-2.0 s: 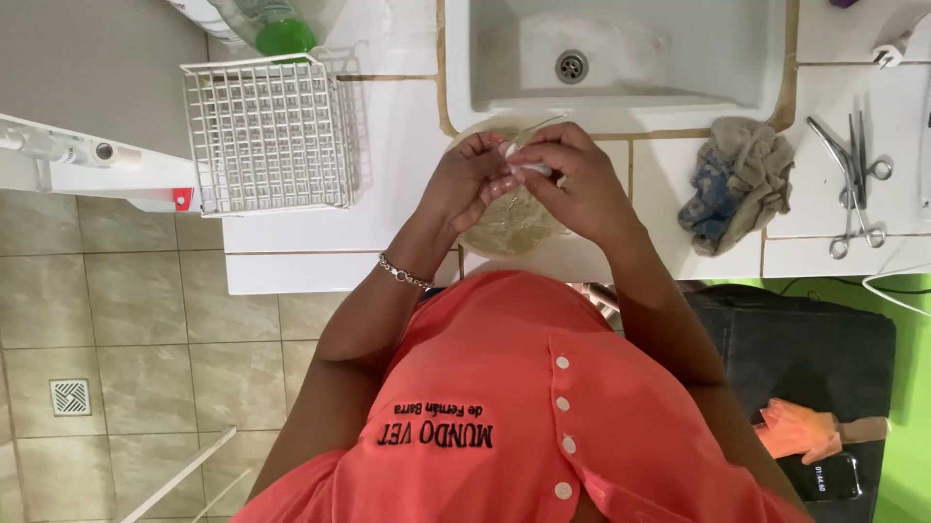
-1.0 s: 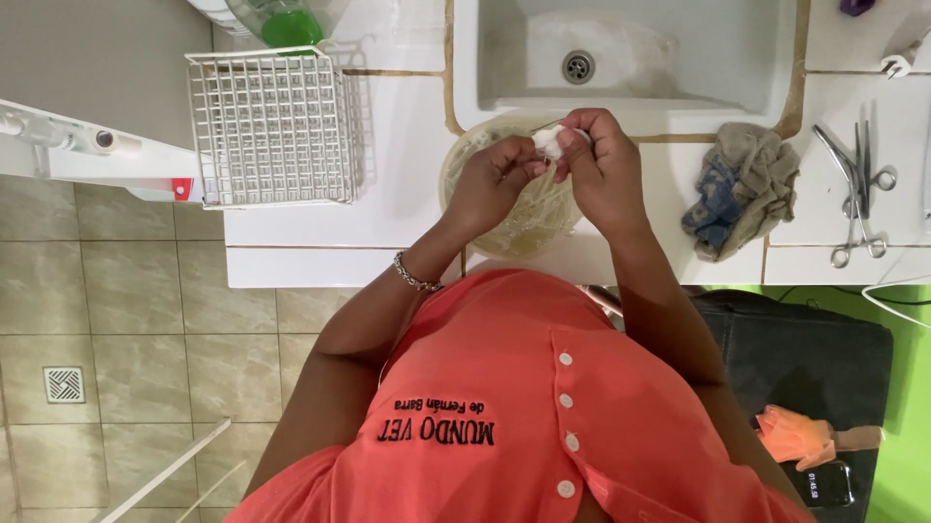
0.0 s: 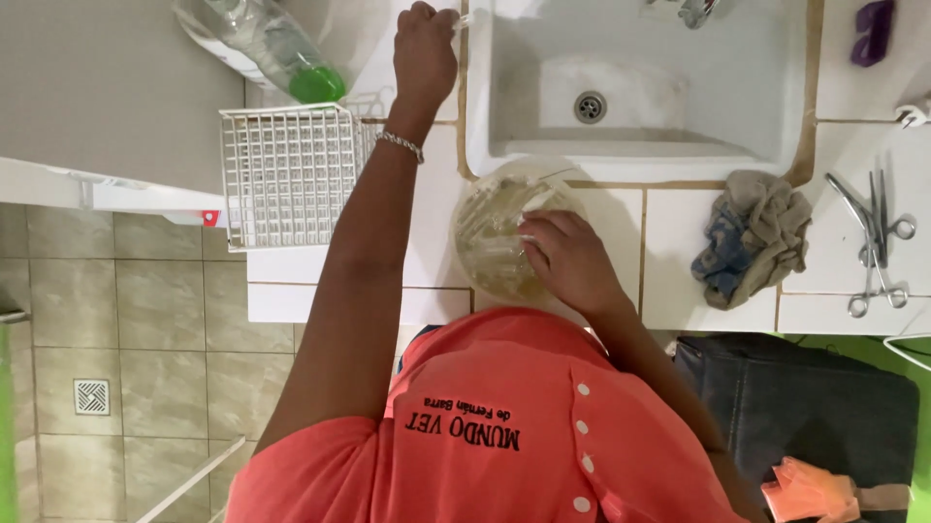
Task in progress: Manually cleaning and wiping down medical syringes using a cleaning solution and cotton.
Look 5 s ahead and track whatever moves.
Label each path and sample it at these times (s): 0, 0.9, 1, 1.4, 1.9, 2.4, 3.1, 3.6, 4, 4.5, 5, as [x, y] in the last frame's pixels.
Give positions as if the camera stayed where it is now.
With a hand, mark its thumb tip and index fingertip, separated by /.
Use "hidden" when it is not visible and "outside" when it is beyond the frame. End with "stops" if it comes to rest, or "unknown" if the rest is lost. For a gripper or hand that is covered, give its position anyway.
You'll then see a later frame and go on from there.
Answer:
thin wire tube brush: [547, 177] [534, 180] [530, 180] [534, 199] [559, 213] [542, 224] [528, 225] [526, 228] [547, 206] [539, 188] [539, 188]
clear syringe barrel: hidden hidden hidden hidden [510, 205] [529, 216] [526, 221] [521, 222] [494, 225] [475, 218] [496, 218]
left hand: [433, 37]/[446, 37] [475, 97]/[469, 95] [485, 182]/[477, 180] [475, 215]/[476, 214] [497, 216]/[494, 206] [516, 223]/[514, 215] [515, 229]/[520, 220] [505, 231]/[511, 222] [471, 236]/[481, 225] [473, 226]/[479, 213] [495, 220]/[480, 176]
right hand: [525, 244]/[520, 231] [553, 178]/[559, 160] [538, 183]/[537, 173] [548, 201]/[545, 195] [604, 210]/[599, 205] [576, 215]/[575, 211] [548, 221]/[544, 219] [548, 219]/[543, 216] [591, 192]/[592, 186] [546, 202]/[593, 165] [523, 235]/[522, 210]

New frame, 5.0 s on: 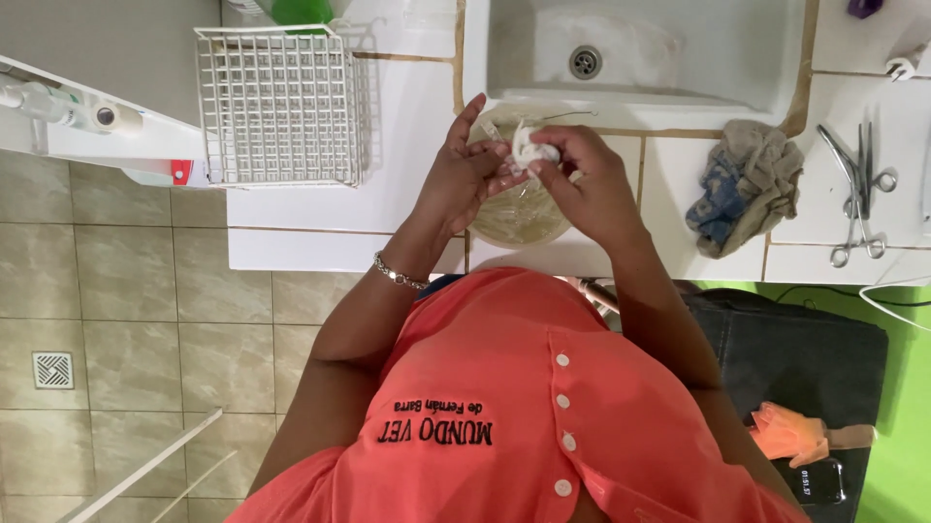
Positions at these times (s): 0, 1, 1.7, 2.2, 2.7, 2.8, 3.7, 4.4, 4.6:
white cotton wad: [532, 148] [562, 130] [529, 179] [537, 174] stops
thin wire tube brush: [550, 118] [550, 118] [550, 118] [550, 118] [542, 116] [547, 116] [591, 141] [574, 133] [554, 137]
clear syringe barrel: [502, 151] [544, 145] [512, 99] [442, 36] hidden hidden hidden hidden hidden
left hand: [502, 152]/[486, 107] [549, 148]/[552, 135] [501, 107]/[508, 92] [426, 48]/[428, 53] [521, 149]/[514, 127] [519, 157]/[514, 142] [517, 130]/[522, 128] [506, 123]/[514, 119] [532, 130]/[538, 127]
right hand: [534, 162]/[535, 135] [566, 122]/[562, 117] [531, 183]/[529, 164] [571, 154]/[573, 132] [567, 114]/[567, 108] [572, 117]/[571, 109] [655, 140]/[654, 133] [637, 143]/[632, 135] [597, 146]/[596, 139]

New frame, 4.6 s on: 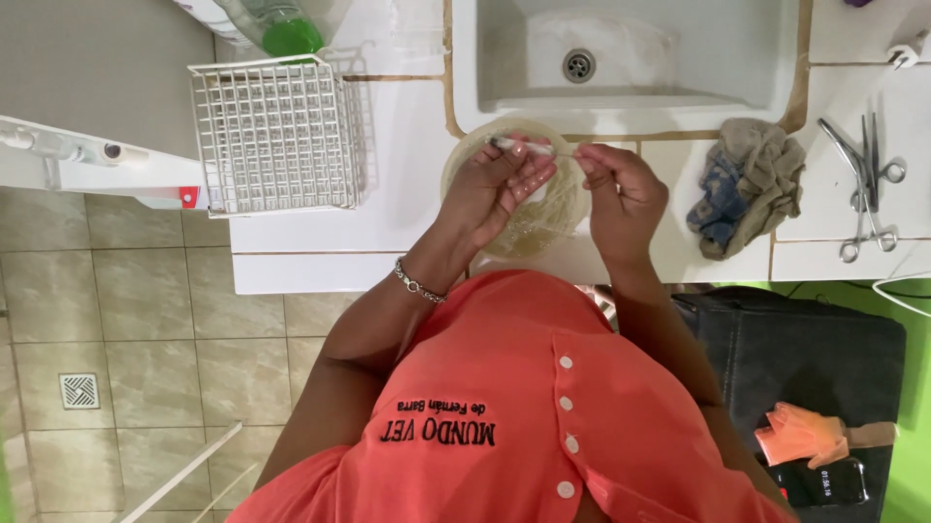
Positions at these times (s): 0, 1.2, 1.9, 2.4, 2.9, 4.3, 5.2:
white cotton wad: [535, 189] [535, 189] [521, 169] [511, 155] [536, 164] [528, 172] [528, 172]
thin wire tube brush: [541, 150] [537, 130] hidden hidden [523, 136] stops
clear syringe barrel: [521, 145] [475, 149] [468, 145] [493, 141] [519, 171] hidden hidden
left hand: [520, 142]/[526, 138] [478, 147]/[474, 141] [454, 153]/[466, 145] [482, 161]/[484, 135] [505, 196]/[518, 175] outside [468, 192]/[468, 197]
right hand: [585, 157]/[583, 150] [544, 147]/[590, 99] [495, 148]/[500, 149] [528, 159]/[510, 136] [540, 154]/[540, 153] [572, 151]/[567, 134] [551, 138]/[554, 128]

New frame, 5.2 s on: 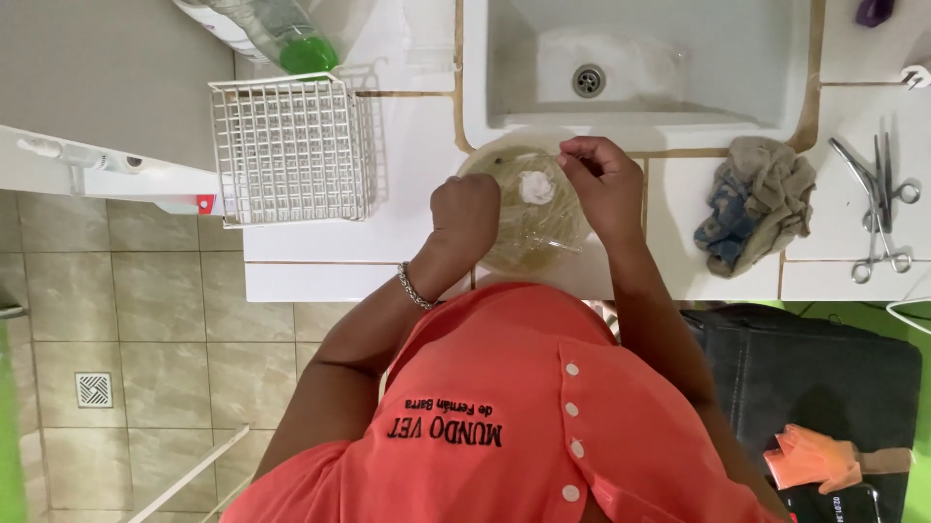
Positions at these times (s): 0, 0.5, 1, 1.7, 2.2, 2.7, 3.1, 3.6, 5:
thin wire tube brush: [535, 155] [572, 159] [572, 173] [569, 168] [547, 177] [546, 155] [540, 142] stops
clear syringe barrel: hidden [511, 181] [512, 172] [503, 175] [518, 181] [512, 170] [494, 157] [484, 154] [440, 6]
left hand: [479, 206]/[479, 211] [512, 188]/[514, 175] [519, 178]/[511, 165] [520, 181]/[512, 167] [539, 185]/[535, 168] [503, 174]/[507, 158] [481, 172]/[492, 153] [481, 175]/[490, 161] [425, 17]/outside
right hand: [562, 156]/[566, 146] [630, 156]/[627, 158] [637, 167]/[637, 163] [635, 155]/[638, 153] [593, 164]/[595, 165] [571, 149]/[580, 135] [542, 189]/[545, 182] [508, 170]/[508, 165] [544, 204]/[542, 184]

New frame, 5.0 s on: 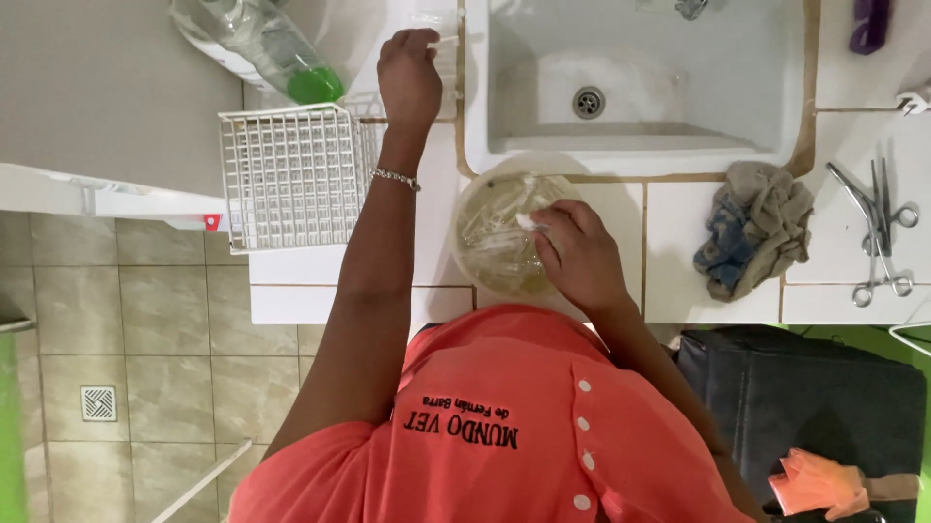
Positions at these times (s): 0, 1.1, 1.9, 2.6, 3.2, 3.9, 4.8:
thin wire tube brush: [529, 177] [529, 177] [544, 187] [554, 202] [564, 196] [545, 197] [535, 209]
clear syringe barrel: hidden hidden hidden [510, 202] [496, 201] [490, 208] [518, 212]
left hand: [424, 54]/[434, 36] [431, 76]/[430, 53] [503, 204]/[501, 202] [501, 215]/[504, 204] [498, 203]/[486, 197] [506, 211]/[505, 197] [512, 216]/[513, 205]
right hand: [538, 235]/[536, 215] [558, 204]/[571, 175] [575, 187]/[575, 180] [613, 194]/[605, 193] [643, 187]/[633, 182] [620, 176]/[613, 171] [581, 188]/[576, 186]

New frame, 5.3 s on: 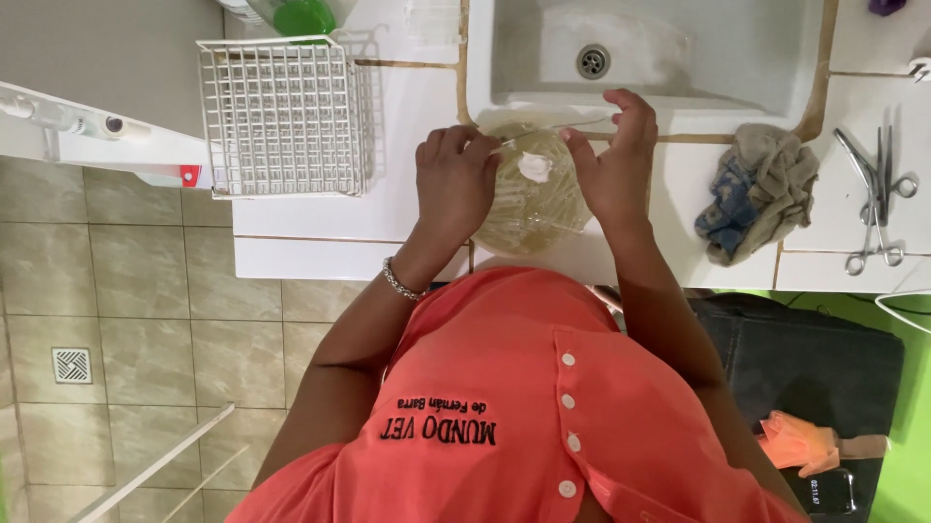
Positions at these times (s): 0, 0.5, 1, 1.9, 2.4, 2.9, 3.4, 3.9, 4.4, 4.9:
white cotton wad: [534, 167] [541, 163] [555, 145] [546, 154] stops
thin wire tube brush: [560, 126] [560, 126] [560, 126] [560, 126] [560, 126] [560, 126] [543, 120] stops
clear syringe barrel: [502, 145] [506, 145] [509, 146] [533, 165] [461, 12] hidden hidden hidden hidden hidden
left hand: [491, 156]/[496, 144] [504, 150]/[507, 154] [515, 156]/[513, 140] [532, 183]/[527, 165] [446, 8]/outside [424, 15]/outside [483, 72]/[488, 63] outside outside [477, 2]/outside
right hand: [566, 131]/[608, 97] [542, 171]/[540, 156] [565, 153]/[565, 120] [552, 156]/[548, 142] [554, 172]/[543, 156] [548, 174]/[537, 160] [581, 133]/[579, 122] [581, 144]/[574, 135] [579, 139]/[572, 131] [587, 143]/[579, 129]

